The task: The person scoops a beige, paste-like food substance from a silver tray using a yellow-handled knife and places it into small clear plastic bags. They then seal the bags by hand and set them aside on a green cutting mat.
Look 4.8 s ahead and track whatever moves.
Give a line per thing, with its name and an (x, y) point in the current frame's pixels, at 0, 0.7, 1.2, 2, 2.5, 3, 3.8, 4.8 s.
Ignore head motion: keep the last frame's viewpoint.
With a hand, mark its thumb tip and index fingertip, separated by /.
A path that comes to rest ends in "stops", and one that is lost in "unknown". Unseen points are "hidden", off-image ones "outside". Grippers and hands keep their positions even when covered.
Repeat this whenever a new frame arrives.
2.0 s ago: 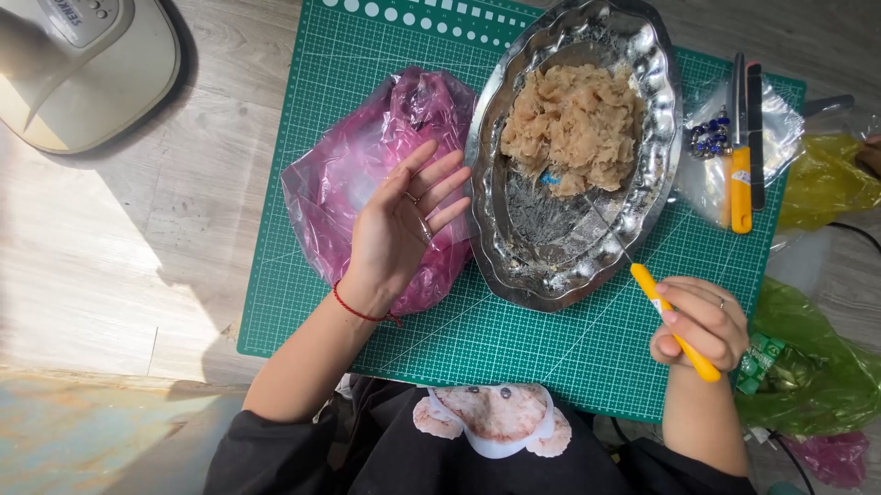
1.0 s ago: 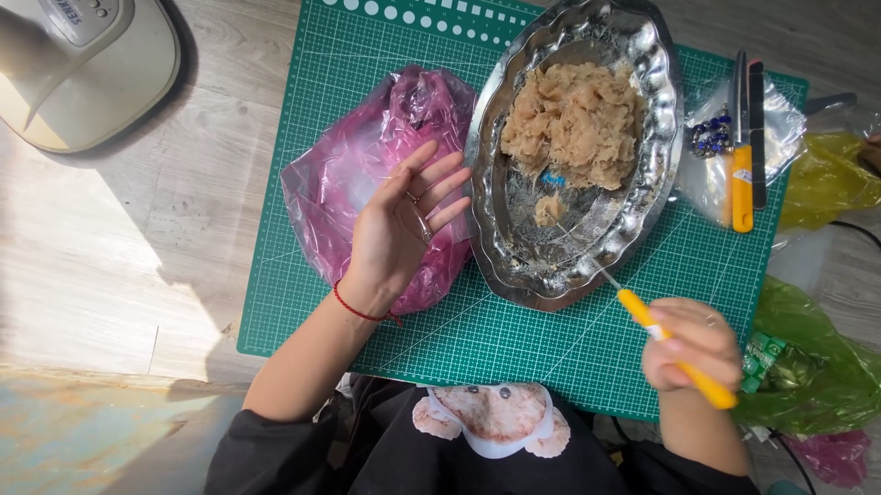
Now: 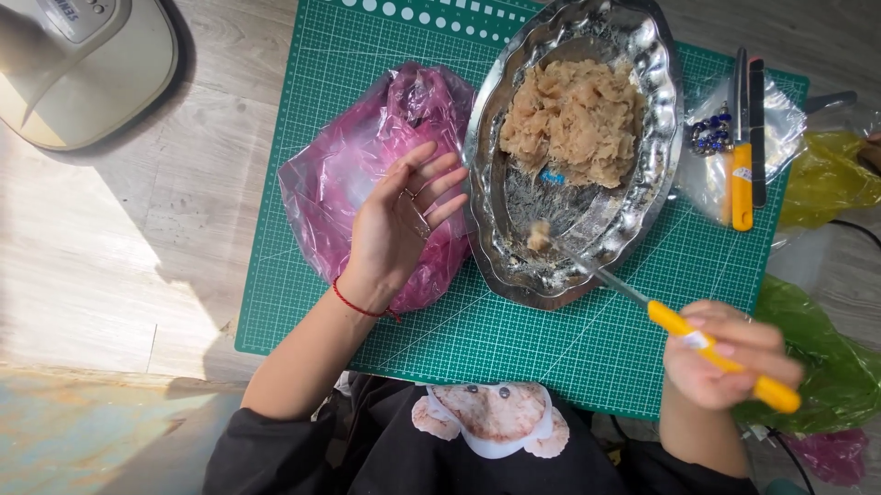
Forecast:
yellow-handled knife: (655, 311) (592, 313) (643, 287) (650, 297) (647, 296) (571, 319) (561, 323) (588, 318)
small clear plastic bag: (417, 205) (419, 204) (421, 205) (421, 205) (446, 211) (449, 206) (461, 208) (461, 210)
left hand: (406, 164)/(436, 147) (407, 166)/(436, 152) (410, 167)/(439, 154) (408, 168)/(437, 154) (434, 180)/(465, 174) stops
right hand: (750, 371)/(740, 359) (625, 386)/(626, 364) (712, 349)/(701, 336) (744, 348)/(727, 339) (720, 351)/(709, 338) (550, 394)/(579, 387) (560, 379)/(571, 390) (610, 398)/(612, 380)

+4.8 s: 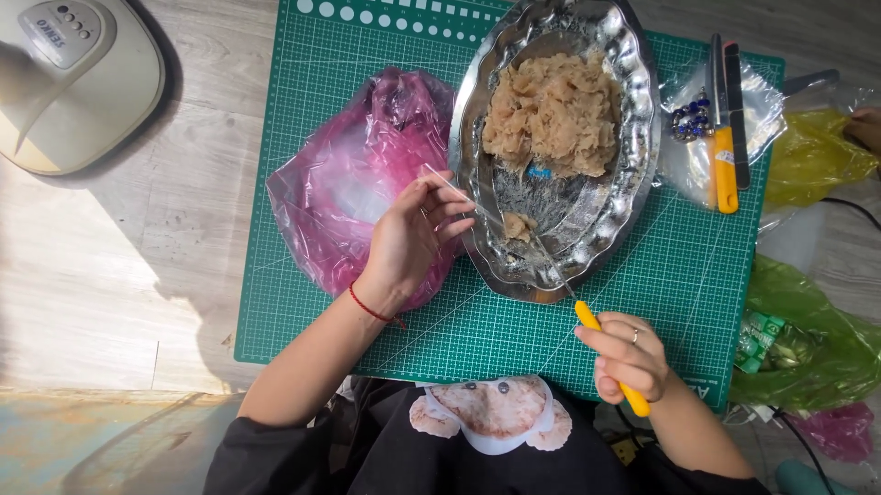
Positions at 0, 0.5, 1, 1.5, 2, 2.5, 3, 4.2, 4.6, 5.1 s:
yellow-handled knife: (581, 308) (630, 261) (665, 288) (687, 278) (632, 318) (584, 317) (501, 315) (589, 303) (569, 330) (630, 304)
small clear plastic bag: (449, 209) (444, 197) (449, 215) (453, 209) (455, 199) (454, 211) (354, 246) (425, 208) (451, 213) (447, 220)
small lump of beige paste: (518, 227) (533, 233) (553, 243) (566, 244) (573, 241) (565, 241) (484, 242) (538, 227) (552, 241) (542, 246)
left hand: (423, 184)/(449, 174) (426, 184)/(455, 183) (428, 186)/(451, 182) (432, 188)/(456, 187) (432, 187)/(459, 185) (432, 187)/(460, 187) (330, 235)/(348, 229) (394, 192)/(421, 185) (424, 191)/(453, 183) (422, 196)/(454, 188)
right hand: (607, 386)/(608, 368) (697, 283)/(681, 289) (753, 322)/(733, 327) (806, 325)/(772, 312) (644, 395)/(653, 363) (546, 386)/(575, 361) (479, 369)/(494, 374) (610, 368)/(614, 370) (542, 399)/(563, 397) (709, 329)/(674, 356)

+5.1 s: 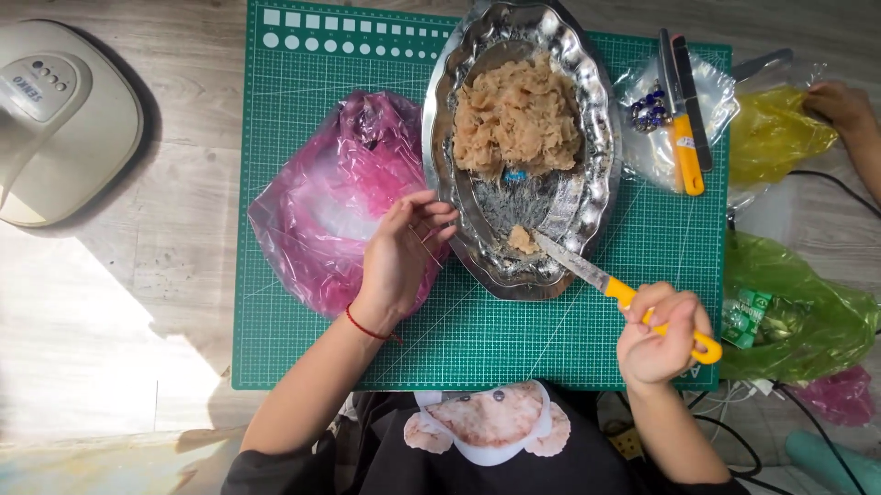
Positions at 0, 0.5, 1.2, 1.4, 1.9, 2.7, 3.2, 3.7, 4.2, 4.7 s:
yellow-handled knife: (614, 287) (618, 296) (596, 295) (606, 290) (607, 288) (618, 296) (591, 304) (586, 307) (592, 290) (601, 270)
small lump of beige paste: (523, 241) (528, 236) (530, 233) (535, 231) (537, 228) (527, 234) stops
right hand: (690, 303)/(661, 332) (680, 351)/(648, 360) (618, 330)/(603, 349) (629, 321)/(617, 344) (633, 322)/(625, 339) (661, 363)/(648, 358) (617, 380)/(624, 368) (605, 379)/(633, 368) (629, 332)/(619, 348) (645, 297)/(635, 319)

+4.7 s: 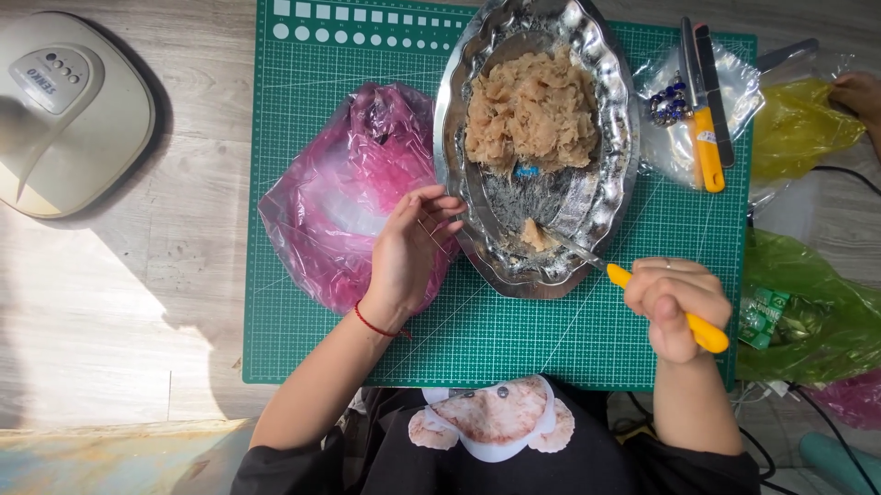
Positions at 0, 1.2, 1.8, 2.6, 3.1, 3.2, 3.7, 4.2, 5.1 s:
yellow-handled knife: (615, 272) (613, 269) (601, 280) (593, 308) (602, 300) (609, 297) (604, 310) (620, 295) (683, 203)
left hand: (416, 197)/(443, 190) (419, 200)/(444, 192) (412, 202)/(436, 198) (416, 199)/(435, 205) stops
right hand: (662, 301)/(650, 323) (669, 284)/(654, 314) (642, 301)/(620, 336) (609, 356)/(605, 371) (630, 351)/(618, 359) (640, 356)/(625, 360) (633, 357)/(620, 375) (667, 342)/(641, 355) (779, 142)/(746, 189)

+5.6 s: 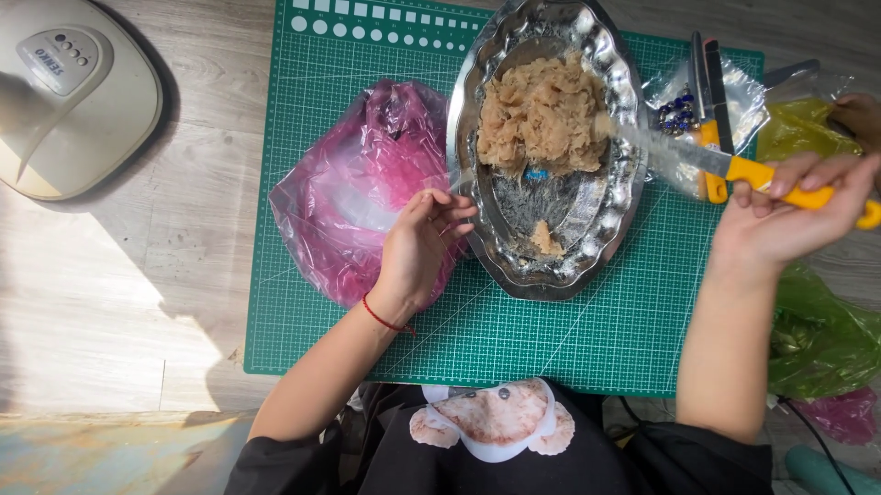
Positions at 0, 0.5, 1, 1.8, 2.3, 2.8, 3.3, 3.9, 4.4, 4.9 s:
yellow-handled knife: (735, 168) (565, 228) (684, 153) (618, 204) (658, 243) (631, 208) (651, 211) (650, 261) (674, 280) (658, 301)
small clear plastic bag: (449, 203) (447, 204) (447, 202) (447, 202) (447, 202) (446, 204) (447, 204) (433, 215) (491, 261) (494, 261)
small lump of beige paste: (545, 239) (545, 239) (545, 239) (545, 239) (545, 239) (545, 239) (543, 246) (535, 251) (529, 261) (509, 256)
left hand: (428, 196)/(445, 202) (424, 196)/(444, 200) (427, 195)/(446, 203) (428, 198)/(445, 204) (427, 196)/(444, 202) (428, 198)/(443, 203) (428, 197)/(442, 204) (420, 189)/(446, 163) (483, 227)/(525, 215) (478, 223)/(521, 220)
right hand: (870, 168)/(805, 184) (531, 297)/(554, 279) (786, 182)/(728, 212) (615, 282)/(636, 269) (790, 241)/(700, 251) (687, 220)/(671, 210) (727, 179)/(693, 203) (733, 227)/(698, 260) (817, 278)/(737, 301) (780, 360)/(703, 330)

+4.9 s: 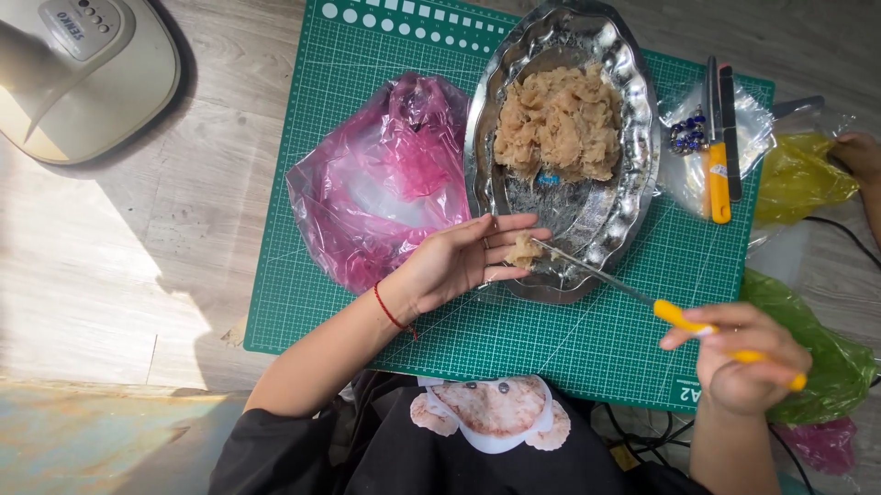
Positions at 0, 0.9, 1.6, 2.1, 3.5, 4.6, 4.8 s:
yellow-handled knife: (663, 309) (697, 243) (608, 223) (626, 271) (624, 237) stops
small clear plastic bag: (507, 257) (491, 235) (475, 215) (476, 214) (519, 259) (563, 271) (556, 276)
small lump of beige paste: (523, 252) (501, 228) (478, 203) (478, 204) (526, 252) (567, 269) (568, 274)
left hand: (495, 218)/(536, 220) (471, 192)/(515, 191) (439, 180)/(480, 163) (440, 180)/(480, 165) (501, 222)/(547, 218) (542, 262)/(575, 237) (557, 315)/(567, 246)
right hand: (781, 373)/(705, 341) (808, 280)/(748, 265) (595, 273)/(591, 252) (624, 320)/(613, 305) (576, 293)/(587, 273) (587, 258)/(601, 258) (583, 263)/(609, 251)

